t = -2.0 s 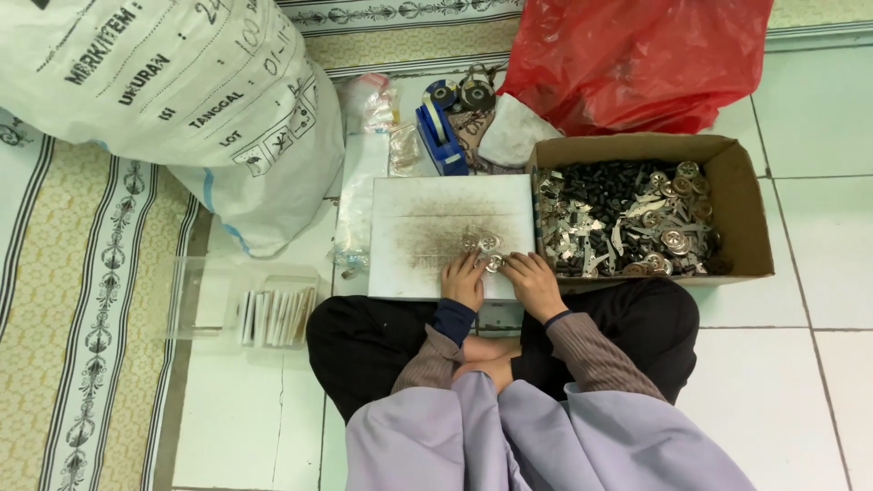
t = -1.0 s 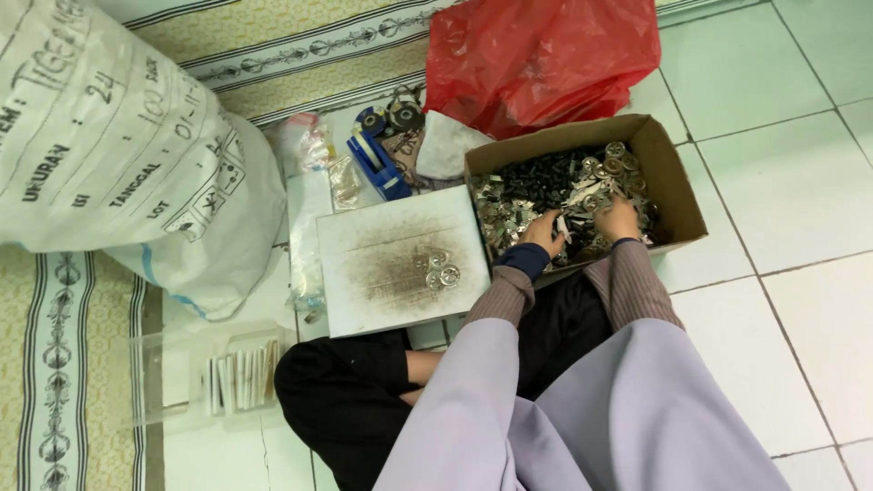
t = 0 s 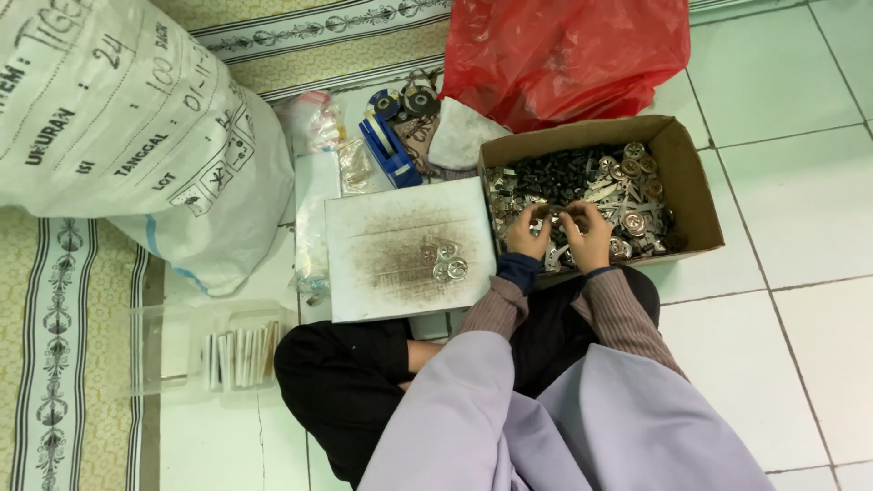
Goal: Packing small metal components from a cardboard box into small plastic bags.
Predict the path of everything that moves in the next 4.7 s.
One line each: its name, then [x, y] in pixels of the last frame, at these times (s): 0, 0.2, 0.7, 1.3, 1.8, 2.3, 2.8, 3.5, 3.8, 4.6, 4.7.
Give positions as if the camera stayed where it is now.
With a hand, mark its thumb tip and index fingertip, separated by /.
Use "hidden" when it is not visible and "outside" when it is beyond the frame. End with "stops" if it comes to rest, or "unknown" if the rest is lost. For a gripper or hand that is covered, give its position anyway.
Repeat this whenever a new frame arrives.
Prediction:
round copper-toned metal disc: [557, 215] [509, 248] [453, 287] [451, 276] stops
round copper-toned metal disc: hidden hidden hidden hidden hidden [615, 196] [562, 205] [474, 262] [469, 273] [463, 267] [463, 267]
left hand: [547, 215]/[544, 203] [500, 254]/[506, 250] [449, 294]/[451, 280] [524, 254]/[525, 237] [577, 246]/[571, 236] [573, 224]/[563, 211] [553, 218]/[548, 204] [465, 267]/[473, 257] [447, 280]/[446, 256] [524, 215]/[530, 195] [528, 209]/[524, 204]
right hand: [565, 211]/[566, 207] [519, 247]/[514, 241] [463, 291]/[459, 292] [571, 213]/[577, 198] [617, 215]/[644, 202] [609, 198]/[619, 192] [572, 203]/[568, 201] [481, 269]/[472, 267] [471, 278]/[457, 271] [530, 220]/[529, 205] [535, 223]/[532, 211]

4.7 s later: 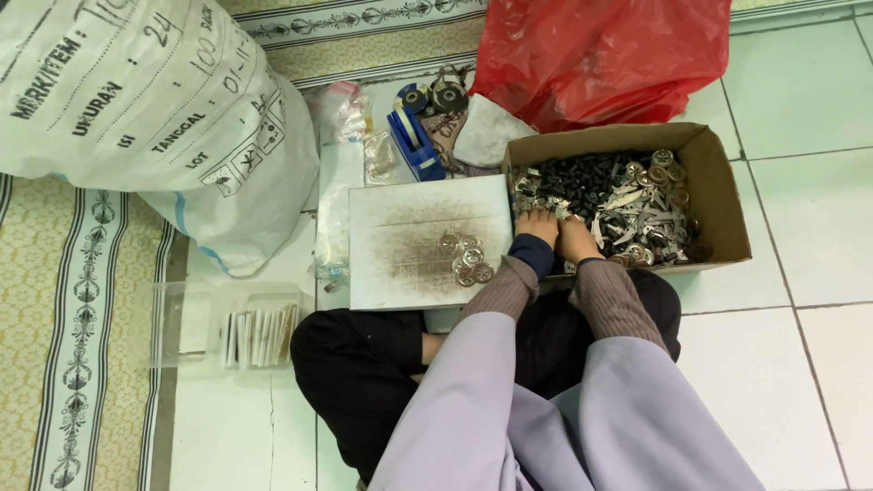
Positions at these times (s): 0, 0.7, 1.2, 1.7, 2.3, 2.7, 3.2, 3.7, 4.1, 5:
round silver metal disc: hidden [573, 223] [466, 258] [434, 268] [438, 265] [438, 265] [438, 265] hidden hidden hidden
round silver metal disc: hidden hidden hidden hidden hidden [561, 206] [479, 259] [444, 273] stops
left hand: [553, 222]/[549, 217] [559, 228]/[559, 201] [476, 257]/[466, 238] [440, 268]/[429, 264] [547, 212]/[555, 197] [555, 211]/[554, 194] [479, 262]/[475, 250] [445, 276]/[434, 264] [553, 227]/[549, 204] [570, 208]/[570, 195]
right hand: [558, 237]/[556, 225] [576, 222]/[575, 222] [493, 265]/[492, 248] [468, 286]/[457, 265] [548, 219]/[548, 212] [569, 205]/[568, 204] [488, 263]/[489, 254] [466, 273]/[460, 262] [580, 216]/[583, 203] [575, 211]/[576, 211]

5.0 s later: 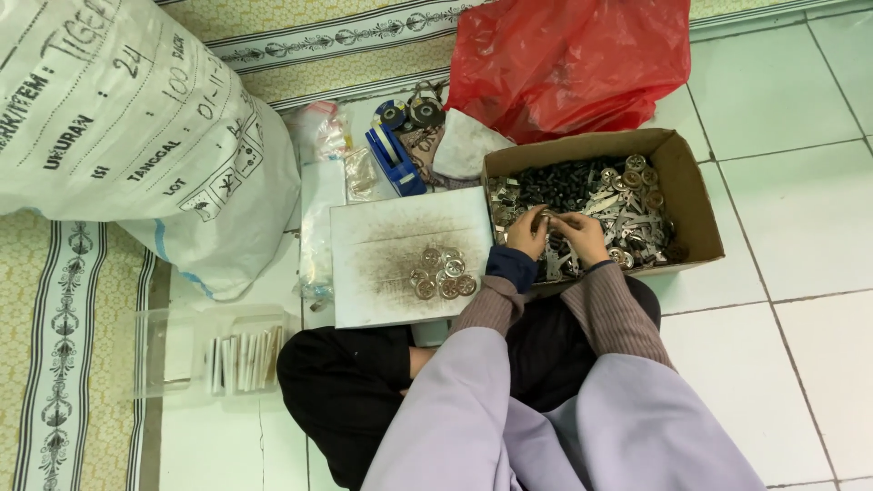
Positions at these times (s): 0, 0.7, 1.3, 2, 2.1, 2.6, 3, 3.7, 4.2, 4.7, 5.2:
round silver metal disc: [547, 215] [483, 272] [430, 307] [429, 291] stops
round silver metal disc: hidden hidden hidden hidden hidden hidden [531, 237] [456, 290] hidden hidden hidden
left hand: [546, 217]/[545, 204] [480, 274]/[476, 267] [436, 308]/[430, 288] [542, 240]/[549, 225] [538, 244]/[541, 236] [532, 245]/[532, 239] [529, 236]/[526, 222] [451, 304]/[446, 279] [446, 280]/[444, 257] [396, 279]/[379, 260] [328, 295]/[326, 295]
right hand: [551, 219]/[553, 219] [495, 271]/[499, 252] [447, 307]/[440, 294] [543, 251]/[545, 243] [536, 251]/[538, 242] [541, 248]/[536, 234] [536, 240]/[539, 228] [470, 307]/[462, 287] [463, 280]/[452, 259] [458, 277]/[460, 247] [465, 272]/[470, 244]

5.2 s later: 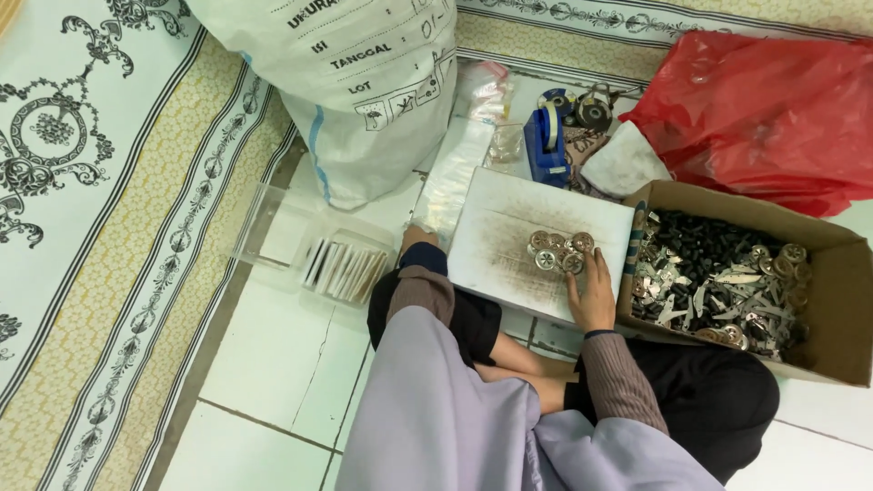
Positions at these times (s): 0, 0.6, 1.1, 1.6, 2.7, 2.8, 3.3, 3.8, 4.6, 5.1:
small clear plastic bag: hidden hidden hidden [437, 204] [523, 282] [529, 283] [545, 276] [614, 226] [542, 204] [510, 225]
left hand: [420, 238]/[417, 238] [440, 228]/[435, 223] [432, 229]/[431, 230] [420, 218]/[418, 214] [442, 283]/[445, 278] [444, 276]/[439, 262] [466, 257]/[437, 231] [609, 265]/[594, 246] [522, 239]/[515, 226] [496, 220]/[501, 217]
right hand: [569, 273]/[587, 250] [571, 270]/[588, 250] [572, 269]/[587, 253] [574, 266]/[585, 253] [587, 291]/[588, 285] [591, 297]/[597, 292] [646, 301]/[626, 306] [607, 250]/[626, 247] [564, 239]/[564, 239] [555, 253]/[553, 238]

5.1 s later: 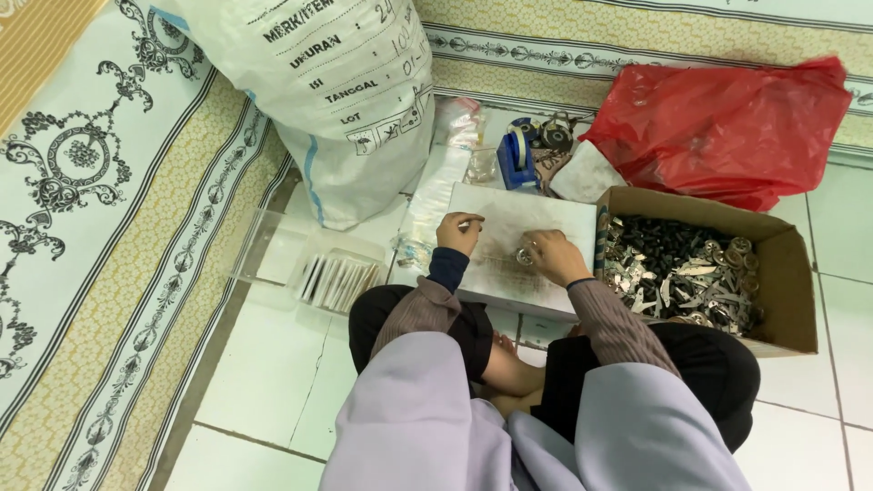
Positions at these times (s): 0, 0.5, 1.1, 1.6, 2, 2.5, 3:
round silver metal disc: [525, 255] [521, 254] [542, 229] [539, 230] [537, 236] [440, 211] [465, 223]
small clear plastic bag: [488, 226] [487, 219] [514, 213] [517, 225] [525, 229] [484, 220] [488, 228]
left hand: [475, 223]/[480, 219] [469, 206]/[469, 204] [486, 216]/[488, 213] [510, 237]/[509, 223] [516, 251]/[515, 223] [434, 207]/[435, 202] [482, 220]/[472, 211]
right hand: [530, 249]/[528, 236] [526, 259]/[524, 255] [543, 234]/[538, 226] [552, 236]/[550, 230] [537, 245]/[533, 239] [562, 227]/[562, 219] [536, 273]/[540, 249]

